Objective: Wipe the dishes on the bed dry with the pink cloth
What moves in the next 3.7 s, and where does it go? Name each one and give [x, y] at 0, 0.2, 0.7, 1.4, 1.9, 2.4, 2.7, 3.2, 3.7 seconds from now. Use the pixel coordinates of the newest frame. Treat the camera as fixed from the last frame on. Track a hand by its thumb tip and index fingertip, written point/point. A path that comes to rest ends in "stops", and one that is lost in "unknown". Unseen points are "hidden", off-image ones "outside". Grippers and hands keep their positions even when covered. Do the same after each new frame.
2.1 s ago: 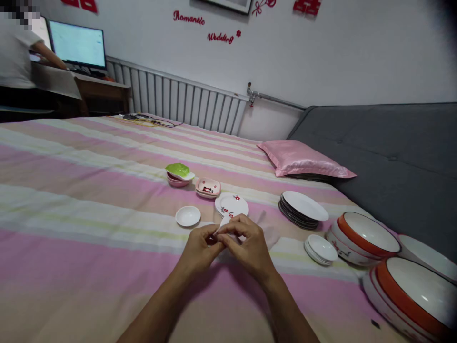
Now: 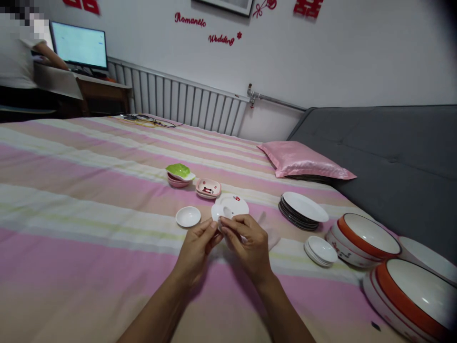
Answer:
small white dish: [221, 215] [222, 225] [235, 234] [224, 219] [217, 217] [216, 223] [218, 231] [223, 235] [231, 227]
pale pink cloth: [267, 233] [269, 234] [247, 250] [267, 235] [266, 234] [267, 233] [258, 241] [244, 253] [257, 248]
left hand: [220, 222]/[227, 220] [226, 228]/[235, 228] [236, 239]/[236, 257] [215, 225]/[216, 224] [202, 216]/[207, 212] [202, 216]/[207, 211] [206, 217]/[210, 216] [213, 219]/[216, 223] [238, 243]/[244, 241]
right hand: [228, 228]/[220, 218] [230, 224]/[224, 216] [240, 219]/[232, 215] [225, 232]/[214, 226] [223, 235]/[212, 231] [228, 229]/[226, 223] [232, 227]/[228, 221] [239, 218]/[232, 217] [239, 222]/[237, 228]

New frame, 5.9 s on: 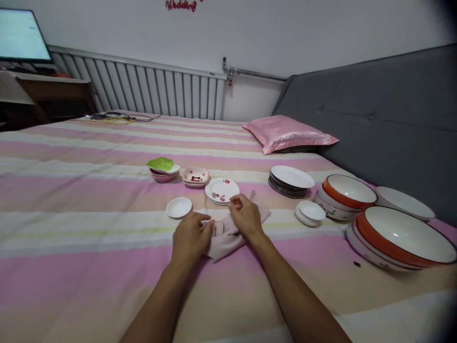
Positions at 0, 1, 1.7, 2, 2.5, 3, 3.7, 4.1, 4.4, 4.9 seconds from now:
small white dish: [179, 207] [174, 273] [172, 320] outside outside outside outside outside outside outside
pale pink cloth: [230, 234] [252, 292] [251, 312] outside outside outside outside outside outside outside
left hand: [211, 220]/[211, 219] [185, 286]/[168, 249] outside/[167, 283] outside/[192, 300] outside/[186, 304] outside/[189, 311] outside/[172, 302] outside/[165, 317] outside outside
right hand: [229, 203]/[231, 201] [216, 282]/[216, 283] [218, 291]/[218, 282] [226, 332]/[221, 326] outside/[197, 340] outside outside outside outside outside/[221, 334]

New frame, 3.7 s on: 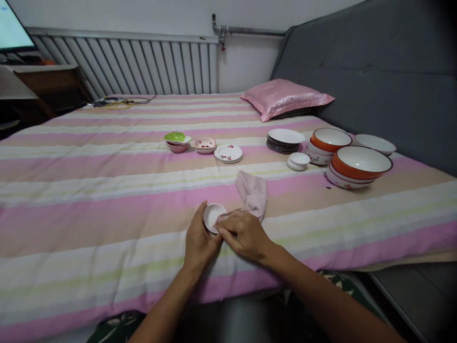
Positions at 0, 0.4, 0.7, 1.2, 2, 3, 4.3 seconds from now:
left hand: [223, 227]/[207, 202] [223, 224]/[206, 201] [225, 226]/[210, 203] [228, 231]/[219, 206] [224, 225]/[209, 202] [226, 228]/[218, 206] [224, 226]/[223, 217]
right hand: [222, 229]/[216, 232] [224, 221]/[222, 224] [226, 216]/[232, 210] [228, 216]/[236, 207] [227, 220]/[234, 221] [228, 219]/[220, 219] [230, 212]/[238, 208]

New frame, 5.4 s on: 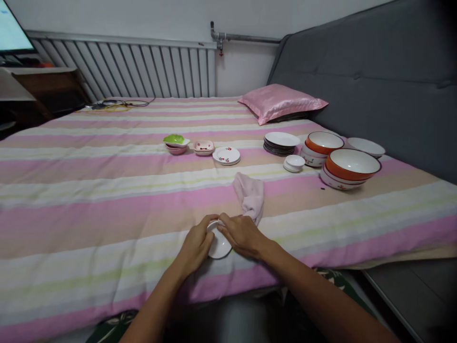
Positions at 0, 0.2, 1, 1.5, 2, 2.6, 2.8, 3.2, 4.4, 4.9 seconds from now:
small white dish: [219, 240] [217, 229] [218, 240] [220, 220] [218, 236] [220, 223] [220, 222] [217, 223] [217, 232] [216, 232]
left hand: [212, 232]/[221, 218] [214, 228]/[216, 216] [215, 237]/[219, 242] [219, 229]/[217, 244] [213, 237]/[207, 249] [220, 229]/[217, 238] [221, 226]/[222, 235] [217, 227]/[219, 239] [216, 234]/[213, 244] [211, 233]/[219, 235]
right hand: [220, 227]/[220, 224] [224, 218]/[224, 218] [221, 228]/[222, 227] [226, 212]/[227, 216] [222, 222]/[223, 223] [227, 212]/[226, 217] [228, 211]/[226, 216] [229, 214]/[226, 220] [222, 220]/[222, 222] [222, 221]/[222, 221]

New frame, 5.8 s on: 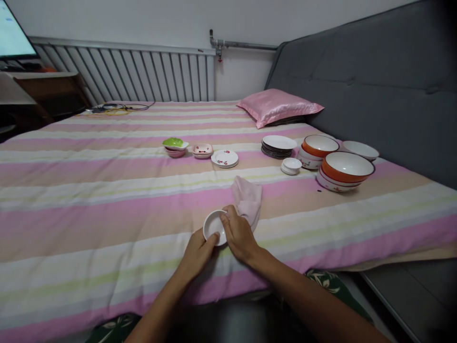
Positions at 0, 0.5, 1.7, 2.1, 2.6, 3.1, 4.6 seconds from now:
small white dish: [217, 228] [213, 241] [215, 244] [217, 227] [215, 237] [208, 228] [218, 244]
left hand: [217, 234]/[216, 245] [208, 246]/[205, 251] [208, 245]/[206, 252] [216, 235]/[216, 239] [209, 239]/[210, 246] [205, 235]/[210, 240] [213, 240]/[217, 246]
right hand: [223, 215]/[221, 215] [217, 227]/[215, 222] [216, 228]/[213, 224] [223, 215]/[222, 213] [218, 223]/[217, 219] [222, 224]/[221, 216] [216, 230]/[209, 230]

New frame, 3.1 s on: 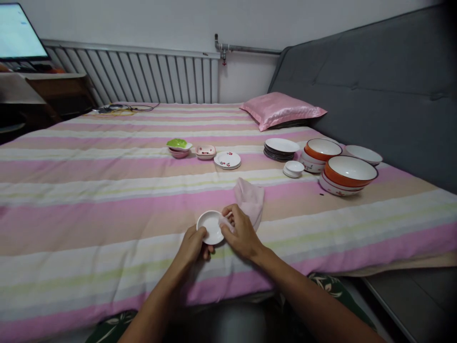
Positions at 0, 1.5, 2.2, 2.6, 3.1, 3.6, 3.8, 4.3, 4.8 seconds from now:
small white dish: [211, 228] [221, 244] [217, 228] [219, 225] [215, 224] [213, 224] [209, 222] [201, 216] [211, 225]
left hand: [208, 235]/[213, 240] [216, 240]/[220, 246] [212, 234]/[217, 236] [225, 229]/[221, 221] [218, 224]/[227, 218] [217, 229]/[215, 210] [219, 228]/[206, 205] [208, 224]/[194, 201] [217, 233]/[212, 209]
right hand: [225, 224]/[224, 216] [219, 230]/[212, 230] [223, 217]/[216, 212] [227, 214]/[220, 210] [229, 220]/[216, 213] [233, 222]/[216, 207] [229, 221]/[216, 203] [219, 230]/[212, 206] [222, 220]/[216, 203]

